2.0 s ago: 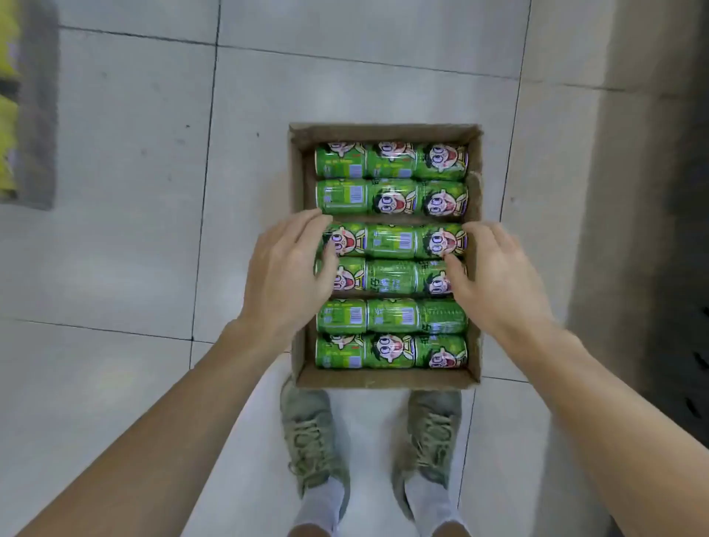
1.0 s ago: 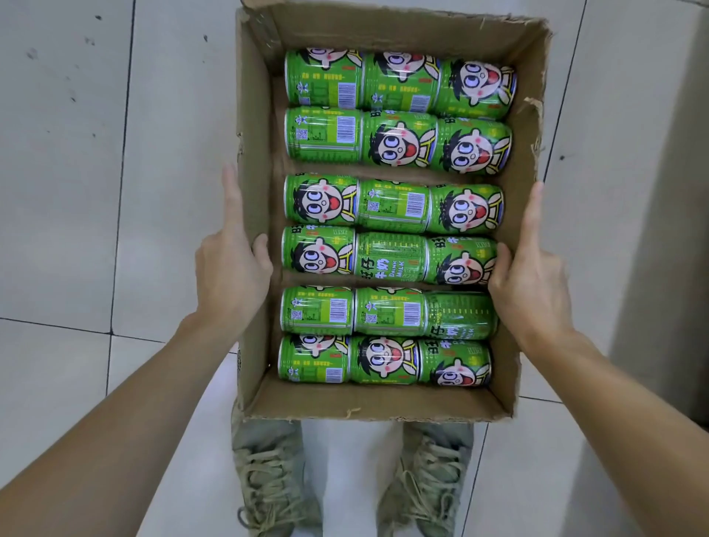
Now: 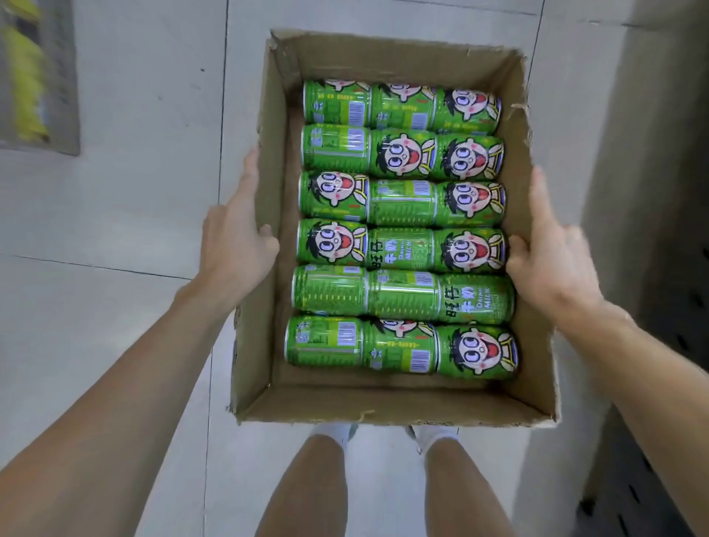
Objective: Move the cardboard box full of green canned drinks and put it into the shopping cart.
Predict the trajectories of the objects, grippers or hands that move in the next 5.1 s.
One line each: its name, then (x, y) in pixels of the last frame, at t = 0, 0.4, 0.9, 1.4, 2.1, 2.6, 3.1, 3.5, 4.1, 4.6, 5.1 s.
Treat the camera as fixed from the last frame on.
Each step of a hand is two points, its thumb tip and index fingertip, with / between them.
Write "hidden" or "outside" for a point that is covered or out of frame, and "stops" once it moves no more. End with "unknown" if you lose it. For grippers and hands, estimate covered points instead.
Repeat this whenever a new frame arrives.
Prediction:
open cardboard box of green cans: (395, 233) (485, 256) hidden hidden hidden hidden hidden hidden hidden hidden hidden
green drink can: (325, 341) outside hidden hidden hidden hidden hidden hidden hidden hidden hidden
green drink can: (330, 290) (193, 412) hidden hidden hidden hidden hidden hidden hidden hidden hidden
green drink can: (333, 242) (161, 245) hidden hidden hidden hidden hidden hidden hidden hidden hidden
left hand: (262, 225)/(249, 139) (21, 187)/outside unknown
right hand: (519, 240)/(541, 159) outside unknown

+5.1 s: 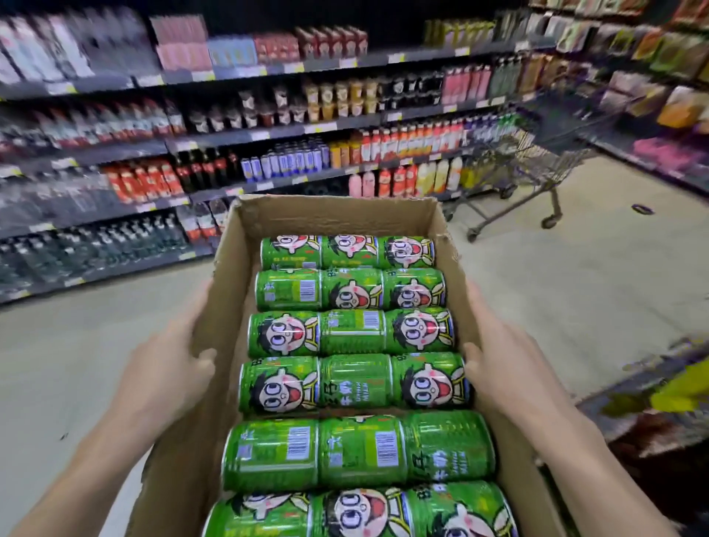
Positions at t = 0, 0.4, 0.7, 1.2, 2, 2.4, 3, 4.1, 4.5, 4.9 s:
open cardboard box of green cans: (348, 376) (357, 242) (393, 188) (435, 131) (490, 90) (520, 79) (532, 74) (529, 122) (522, 137) (516, 149)
green drink can: (258, 517) (286, 331) (331, 255) (386, 181) (455, 127) (479, 109) (493, 98) (492, 136) (489, 150) (482, 160)
green drink can: (271, 454) (300, 301) (343, 236) (394, 170) (453, 117) (485, 104) (501, 95) (501, 134) (499, 149) (493, 159)
green drink can: (280, 386) (312, 257) (356, 203) (406, 146) (466, 102) (496, 90) (511, 84) (513, 127) (510, 141) (504, 153)
green drink can: (285, 334) (322, 229) (364, 185) (413, 135) (473, 97) (501, 86) (517, 81) (520, 126) (517, 140) (511, 152)
left hand: (216, 352)/(213, 274) (275, 224)/(285, 169) (330, 175)/(340, 134) (389, 124)/(399, 93) (457, 87)/(467, 66) (484, 79)/(495, 58) (500, 75)/(513, 58) (508, 119)/(522, 108) (506, 130)/(518, 124) (501, 143)/(512, 138)
right hand: (469, 348)/(464, 267) (447, 243)/(449, 184) (466, 192)/(472, 143) (488, 137)/(497, 101) (529, 98)/(544, 74) (557, 85)/(567, 60) (565, 78)/(576, 57) (547, 135)/(565, 127) (538, 152)/(555, 145) (530, 162)/(547, 158)

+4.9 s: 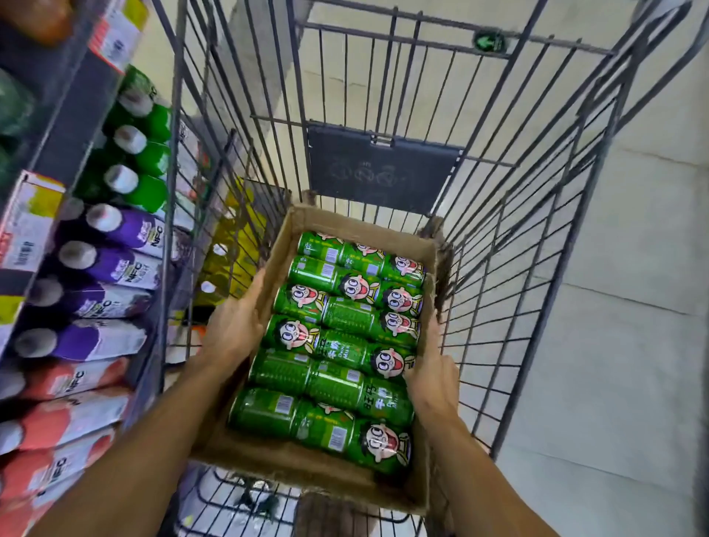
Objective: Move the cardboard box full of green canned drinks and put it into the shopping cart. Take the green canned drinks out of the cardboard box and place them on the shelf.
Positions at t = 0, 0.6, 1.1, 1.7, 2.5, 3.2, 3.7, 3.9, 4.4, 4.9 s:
open cardboard box of green cans: (336, 349) (346, 349) (350, 354) (354, 347) stops
green drink can: (264, 412) (286, 413) (294, 418) (292, 419) (289, 419) (289, 419) (286, 422) (286, 420) (274, 459) outside
green drink can: (281, 370) (298, 373) (303, 382) (300, 385) (300, 385) (300, 385) (297, 388) (298, 386) (280, 414) outside
green drink can: (294, 334) (307, 338) (310, 351) stops
green drink can: (301, 301) (313, 306) (315, 318) (311, 324) stops
left hand: (254, 318)/(261, 265) (269, 331)/(270, 279) (274, 353)/(266, 296) (291, 443)/(278, 442) (290, 536)/(288, 519) (305, 443)/(305, 435) (291, 408)/(270, 442) (294, 409)/(254, 440) (291, 447)/(262, 475) outside
right hand: (414, 367)/(441, 311) (424, 377)/(446, 322) (420, 384)/(444, 331) (367, 431)/(370, 410) (354, 492)/(346, 470) (313, 410)/(301, 389) (293, 409)/(295, 374) (294, 407)/(294, 368) (273, 452)/(265, 384) outside

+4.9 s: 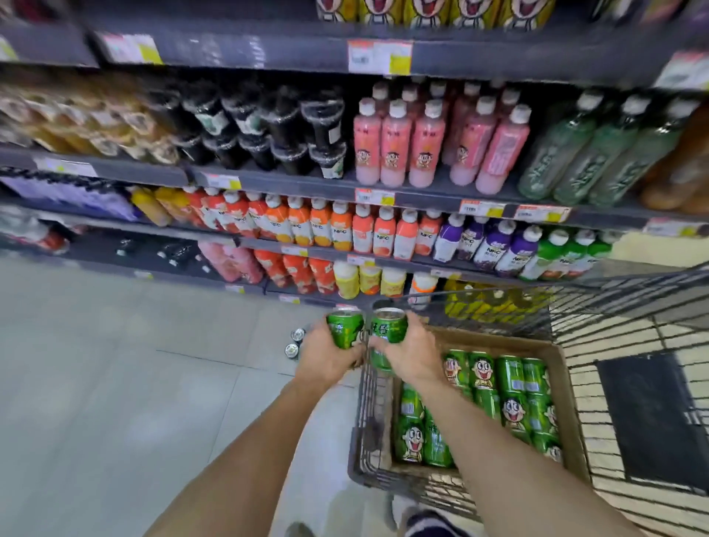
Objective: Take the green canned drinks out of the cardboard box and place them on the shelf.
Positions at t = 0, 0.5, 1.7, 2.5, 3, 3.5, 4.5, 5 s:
green drink can: (346, 331) (115, 294) outside outside outside outside outside outside
green drink can: (388, 333) (190, 301) (88, 3) outside outside stops
left hand: (365, 349)/(345, 328) (151, 313)/(117, 269) (32, 12)/outside outside outside outside outside outside
right hand: (373, 334)/(408, 312) (133, 316)/(216, 260) outside outside outside outside stops

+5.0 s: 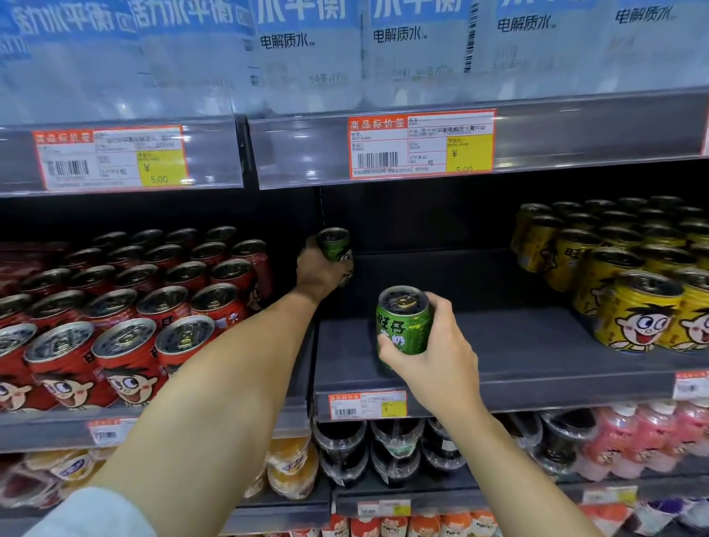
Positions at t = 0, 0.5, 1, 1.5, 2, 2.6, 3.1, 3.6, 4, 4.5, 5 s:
green drink can: (403, 322) (403, 322) (404, 323) (402, 323) (403, 313) (389, 266) (380, 249) stops
left hand: (351, 261)/(325, 243) (350, 260)/(320, 243) (362, 312)/(339, 309) (362, 354)/(343, 333) (358, 356)/(342, 330) (359, 357)/(343, 329) (361, 356)/(346, 329) (361, 358)/(346, 330) (361, 357)/(343, 343) (355, 356)/(343, 337) (379, 430)/(358, 372)
right hand: (380, 337)/(416, 296) (380, 338)/(416, 297) (380, 337)/(417, 298) (379, 335)/(419, 293) (382, 318)/(425, 288) (372, 270)/(401, 249) (364, 253)/(393, 233) (362, 253)/(391, 233) (366, 304)/(385, 299) (376, 356)/(391, 343) (398, 438)/(414, 376)

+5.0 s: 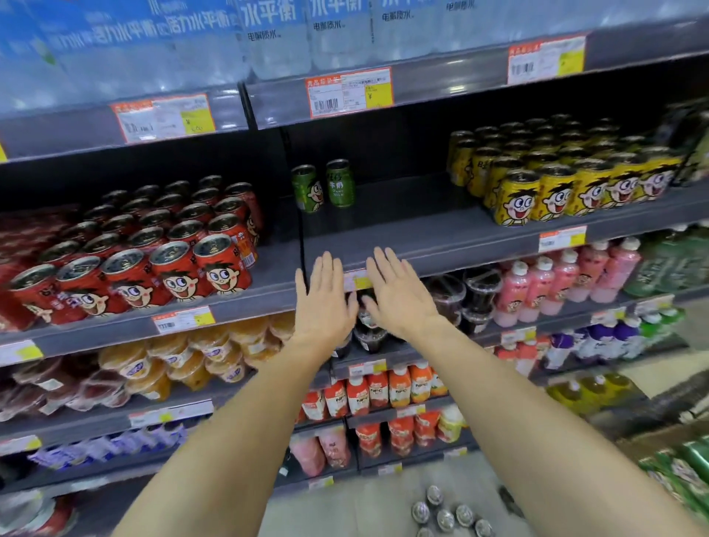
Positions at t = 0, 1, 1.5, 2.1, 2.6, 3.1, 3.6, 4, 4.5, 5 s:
green drink can: hidden (669, 474) (669, 474) (669, 474) (669, 474) (669, 474) (654, 475) (651, 476) (698, 467) outside
green drink can: hidden hidden hidden outside outside outside (681, 463) (681, 463) outside outside
left hand: (352, 291)/(334, 260) outside outside outside outside outside/(695, 476) (662, 467)/(630, 468) (671, 473)/(632, 471) outside/(679, 462) outside/(691, 524)
right hand: (364, 293)/(372, 257) outside outside outside outside outside (663, 467)/(678, 468) (668, 472)/(675, 462) outside/(692, 417) outside

